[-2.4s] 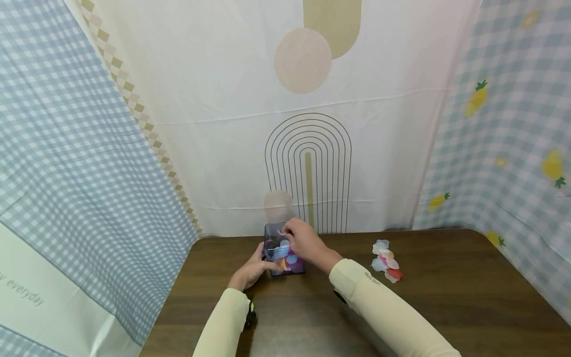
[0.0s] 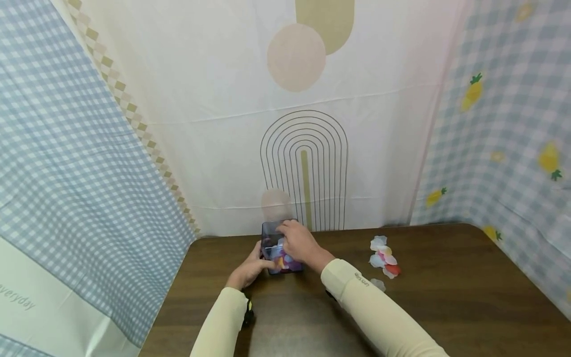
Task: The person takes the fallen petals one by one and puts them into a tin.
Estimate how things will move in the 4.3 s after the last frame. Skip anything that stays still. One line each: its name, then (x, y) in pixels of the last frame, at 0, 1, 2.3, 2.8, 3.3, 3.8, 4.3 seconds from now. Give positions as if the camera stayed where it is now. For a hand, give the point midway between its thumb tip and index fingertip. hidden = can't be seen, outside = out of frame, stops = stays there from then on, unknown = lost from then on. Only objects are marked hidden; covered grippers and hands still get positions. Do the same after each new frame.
right hand: (283, 234) (351, 236) (381, 240) (381, 246) (380, 244) (383, 243) (380, 233)

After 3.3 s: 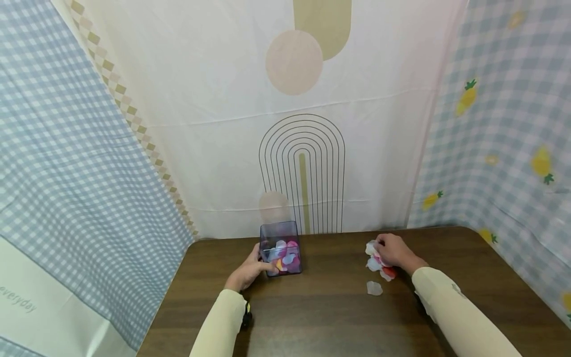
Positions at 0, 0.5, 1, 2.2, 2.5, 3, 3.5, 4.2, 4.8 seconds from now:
bunch of white and cream petals: (372, 248) (376, 248) (372, 242) (330, 243) (308, 241) (296, 242) (282, 234) (273, 241) (272, 244)
right hand: (377, 246) (380, 246) (377, 236) (334, 239) (311, 238) (300, 238) (285, 230) (276, 236) (276, 238)

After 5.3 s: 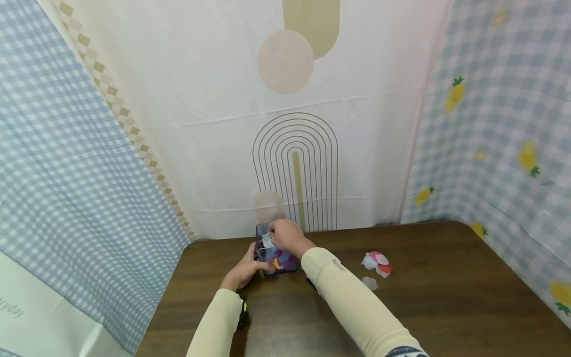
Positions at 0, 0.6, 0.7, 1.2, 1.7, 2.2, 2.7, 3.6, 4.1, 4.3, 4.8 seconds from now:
right hand: (272, 234) (272, 235) (271, 235) (270, 235) (268, 233) (268, 232) (268, 230) (363, 225) (377, 246) (380, 258) (366, 268)

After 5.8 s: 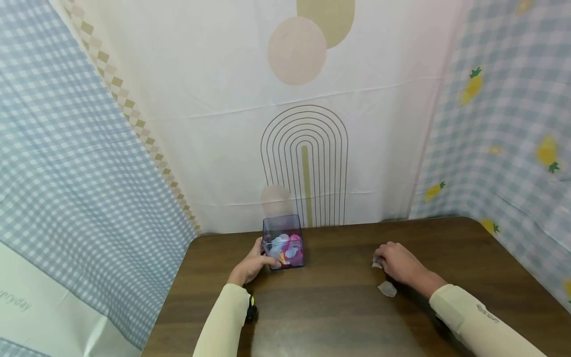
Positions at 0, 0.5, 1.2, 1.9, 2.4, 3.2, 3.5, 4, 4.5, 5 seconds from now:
bluish white petal: (377, 262) (378, 255) (342, 239) (314, 242) (313, 243) (278, 227) (275, 234) stops
right hand: (378, 261) (378, 252) (342, 239) (315, 243) (314, 244) (281, 227) (278, 231) stops

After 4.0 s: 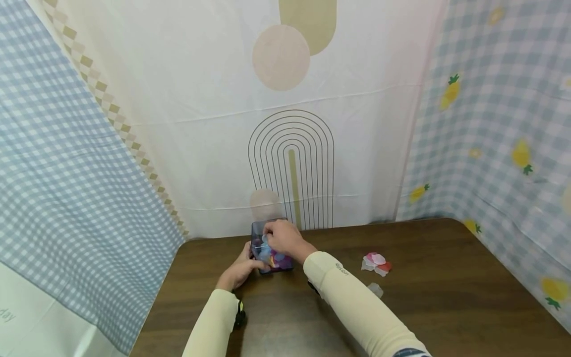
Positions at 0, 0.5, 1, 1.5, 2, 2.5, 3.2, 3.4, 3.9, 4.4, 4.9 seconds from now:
right hand: (268, 235) (268, 236) (268, 236) (268, 236) (267, 235) (267, 234) (302, 229) (330, 242) (362, 265) (367, 290) (375, 287)

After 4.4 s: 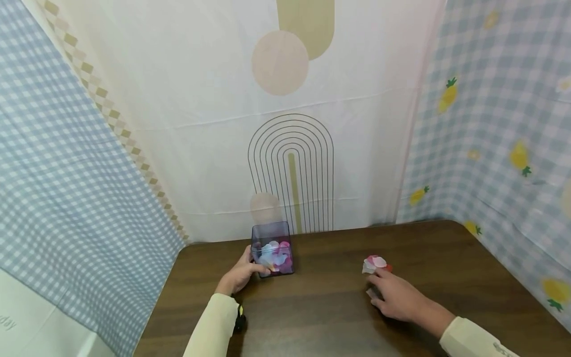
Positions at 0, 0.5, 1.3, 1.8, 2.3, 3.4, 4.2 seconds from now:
translucent greyish white petal: (372, 294) (375, 288) (371, 283) (339, 257) (306, 250) (279, 236) (266, 238)
right hand: (369, 293) (377, 290) (371, 284) (341, 258) (309, 250) (281, 237) (268, 238)

